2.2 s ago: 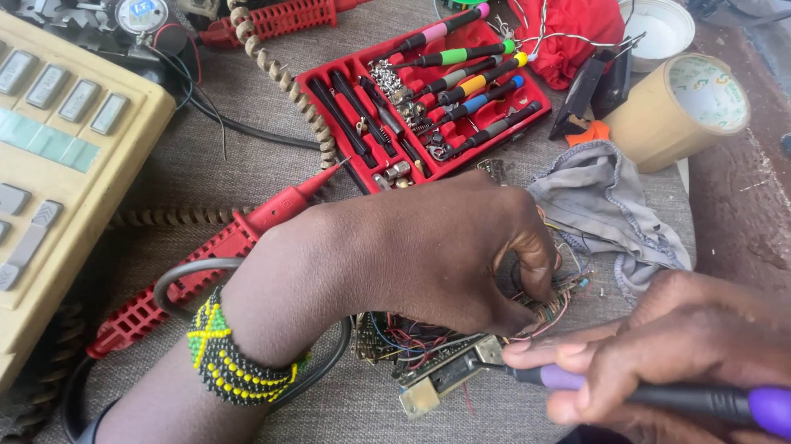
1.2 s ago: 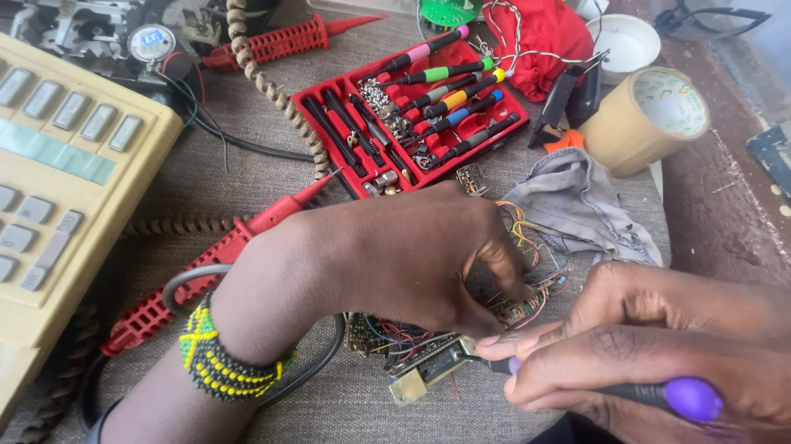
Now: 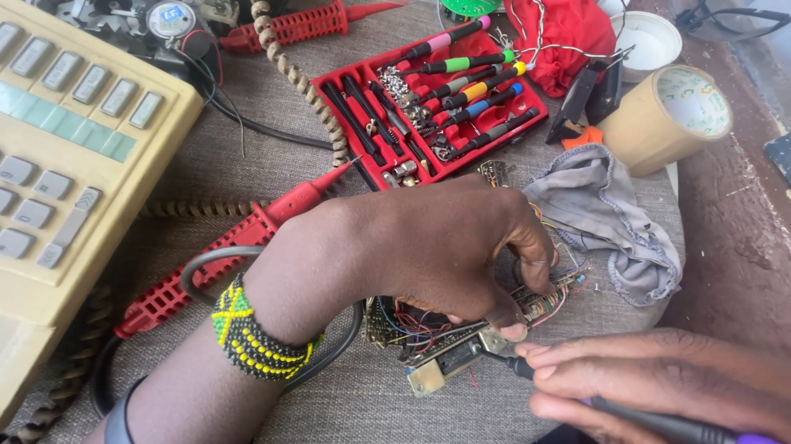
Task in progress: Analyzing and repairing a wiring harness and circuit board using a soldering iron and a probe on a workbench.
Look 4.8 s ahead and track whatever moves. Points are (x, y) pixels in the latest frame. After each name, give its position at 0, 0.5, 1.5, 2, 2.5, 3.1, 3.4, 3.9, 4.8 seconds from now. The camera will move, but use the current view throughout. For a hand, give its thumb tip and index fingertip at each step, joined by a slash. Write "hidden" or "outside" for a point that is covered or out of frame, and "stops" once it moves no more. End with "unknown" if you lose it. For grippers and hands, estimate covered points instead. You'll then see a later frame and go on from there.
purple and black precision screwdriver: (624, 411) (637, 386) (628, 376) (677, 416) (653, 398) (634, 384) (630, 390) (621, 392) hidden
left hand: (514, 332)/(532, 301) (516, 332)/(537, 301) (513, 329)/(544, 301) (499, 310)/(532, 308) (502, 319)/(545, 313) (515, 336)/(542, 314) (517, 338)/(542, 314) (515, 334)/(541, 315) (501, 321)/(537, 321)
right hand: (589, 428)/(544, 378) (614, 403)/(541, 378) (645, 420)/(551, 383) outside/(541, 439) unknown

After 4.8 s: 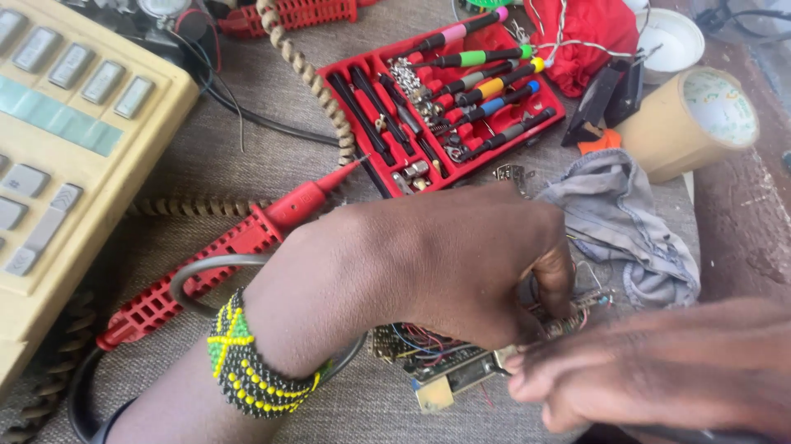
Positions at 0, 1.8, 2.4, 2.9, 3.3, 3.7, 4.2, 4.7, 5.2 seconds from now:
purple and black precision screwdriver: hidden (657, 414) (658, 437) (668, 439) (676, 442) outside (665, 429) (665, 443) outside
circuit board with wiring harness: (457, 348) (462, 359) (459, 354) (462, 348) (463, 350) (465, 354) (466, 347) (472, 360) (474, 365)
left hand: (526, 336)/(562, 336) (522, 331)/(548, 362) (518, 337)/(554, 346) (525, 315)/(563, 341) (527, 318)/(560, 347) (528, 322)/(565, 348) (530, 323)/(553, 345) (534, 335)/(561, 355) (537, 329)/(543, 358)
right hand: (675, 431)/(618, 401) (588, 429)/(547, 416) (548, 406)/(612, 435) unknown

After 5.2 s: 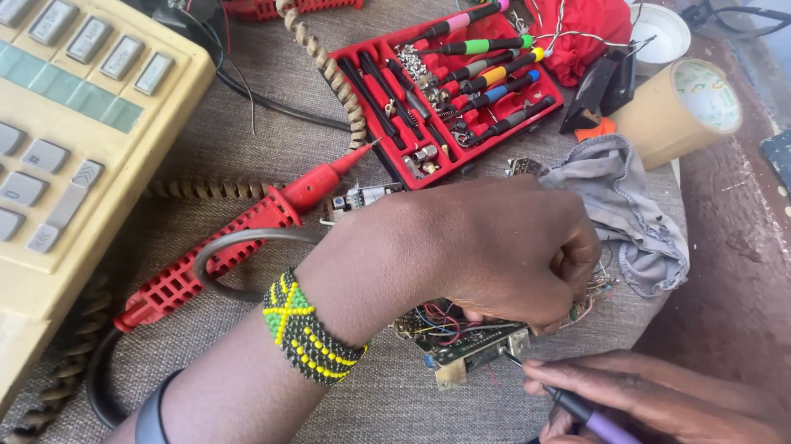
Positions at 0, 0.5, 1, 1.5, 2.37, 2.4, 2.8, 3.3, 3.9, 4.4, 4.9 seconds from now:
purple and black precision screwdriver: (593, 419) (587, 419) (596, 410) (587, 412) (661, 433) (661, 434) (663, 435) outside (601, 422) (597, 415) (644, 407)
left hand: (533, 294)/(540, 320) (533, 294)/(548, 317) (537, 294)/(543, 319) (534, 300)/(540, 322) (520, 308)/(531, 337) (520, 309)/(529, 337) (518, 307)/(536, 336) (522, 303)/(537, 328) (528, 297)/(535, 325) (522, 297)/(530, 324) (529, 299)/(539, 325)
right hand: (561, 443)/(524, 367) outside/(547, 381) (627, 433)/(556, 374) (591, 443)/(543, 373) (584, 401)/(523, 361) (587, 403)/(521, 362) (567, 420)/(512, 368) (591, 419)/(529, 361) (560, 429)/(536, 367) (548, 415)/(533, 363) (564, 420)/(518, 353)

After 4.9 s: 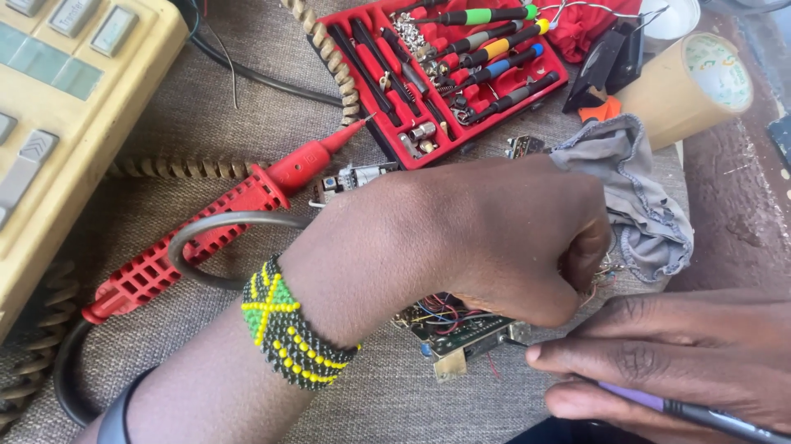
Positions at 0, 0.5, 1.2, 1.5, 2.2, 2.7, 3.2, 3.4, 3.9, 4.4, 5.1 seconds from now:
purple and black precision screwdriver: (661, 403) (656, 398) (621, 426) (651, 414) (607, 425) (684, 386) (675, 403) (643, 416) (640, 415) (654, 415) (781, 430)
circuit board with wiring harness: (470, 321) (465, 323) (466, 327) (465, 329) (463, 319) (466, 323) (471, 329) (469, 329) (471, 330) (470, 331) (427, 342)
left hand: (541, 290)/(551, 318) (547, 297)/(553, 311) (551, 297)/(548, 312) (544, 299)/(548, 318) (540, 291)/(550, 313) (539, 286)/(553, 317) (537, 292)/(566, 310) (539, 295)/(566, 310) (539, 295)/(562, 315) (544, 299)/(553, 318) (646, 323)/(636, 328)
right hand: (574, 415)/(527, 347) (541, 391)/(522, 346) (561, 413)/(522, 355) (551, 403)/(516, 359) (575, 421)/(525, 373) (610, 406)/(547, 342) (613, 411)/(560, 358) (596, 429)/(544, 364) (578, 426)/(554, 349) (562, 395)/(549, 358) (549, 345)/(581, 292)

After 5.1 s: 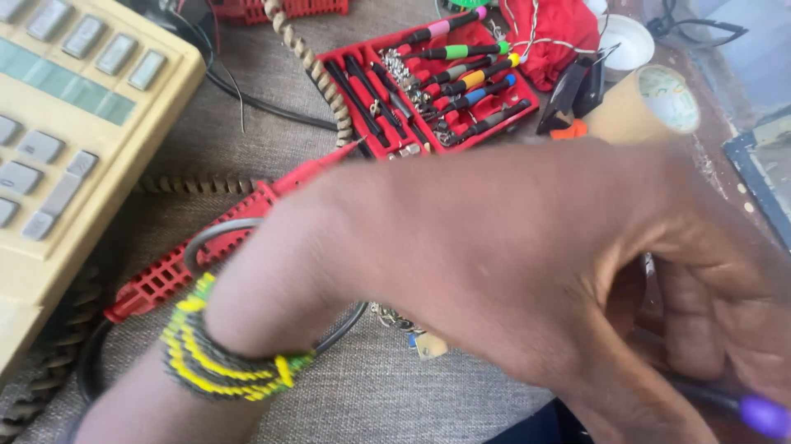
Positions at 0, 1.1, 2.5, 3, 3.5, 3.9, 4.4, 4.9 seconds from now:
purple and black precision screwdriver: (717, 398) (597, 384) (587, 390) (607, 389) (630, 366) (610, 386) (662, 388) (545, 389)
circuit board with wiring harness: (414, 328) (490, 313) (479, 309) (479, 319) (481, 312) (475, 318) (480, 311) (494, 305)
left hand: (590, 302)/(587, 310) (478, 334)/(446, 317) (475, 319)/(448, 315) (471, 316)/(444, 321) (481, 333)/(449, 318) (479, 335)/(446, 315) (481, 330)/(453, 311) (479, 316)/(455, 311)
right hand: (525, 337)/(552, 290) (525, 410)/(501, 380) (554, 412)/(514, 373) (540, 389)/(520, 359) (528, 374)/(506, 348) (485, 350)/(463, 323) (583, 399)/(585, 345) (574, 413)/(566, 372)

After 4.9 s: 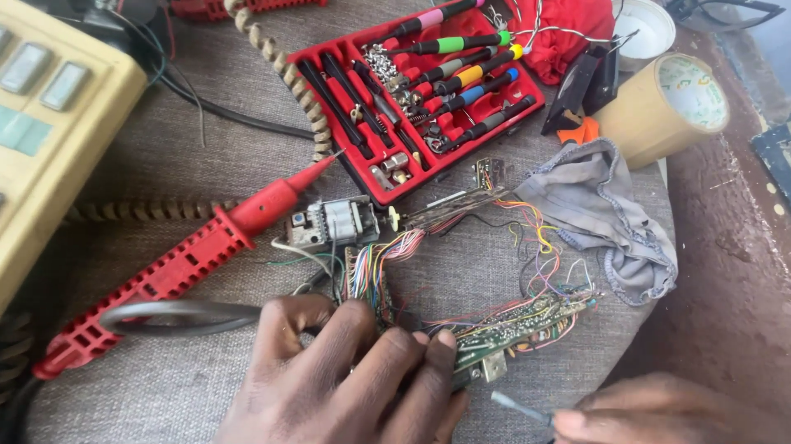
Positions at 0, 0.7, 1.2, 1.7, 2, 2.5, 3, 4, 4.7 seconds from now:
purple and black precision screwdriver: (544, 418) (536, 429) (623, 358) (592, 323) (587, 328) (598, 311) (593, 287) (613, 336) (596, 336)
circuit board with wiring harness: (480, 340) (482, 333) (472, 241) (483, 213) (478, 212) (473, 214) (477, 213) (482, 218) (485, 216)
left hand: (463, 351)/(436, 343) (433, 316)/(422, 361) (452, 255)/(398, 322) (454, 242)/(423, 253) (458, 234)/(421, 278) (450, 244)/(423, 268) (452, 240)/(424, 271) (473, 266)/(424, 271) (457, 246)/(424, 271)
right hand: outside/(567, 400) (539, 422)/(507, 409) (476, 305)/(481, 357) (515, 307)/(496, 275) (525, 310)/(498, 278) (501, 309)/(498, 274) (483, 270)/(474, 269) (520, 330)/(509, 288) (421, 184)/(411, 257)

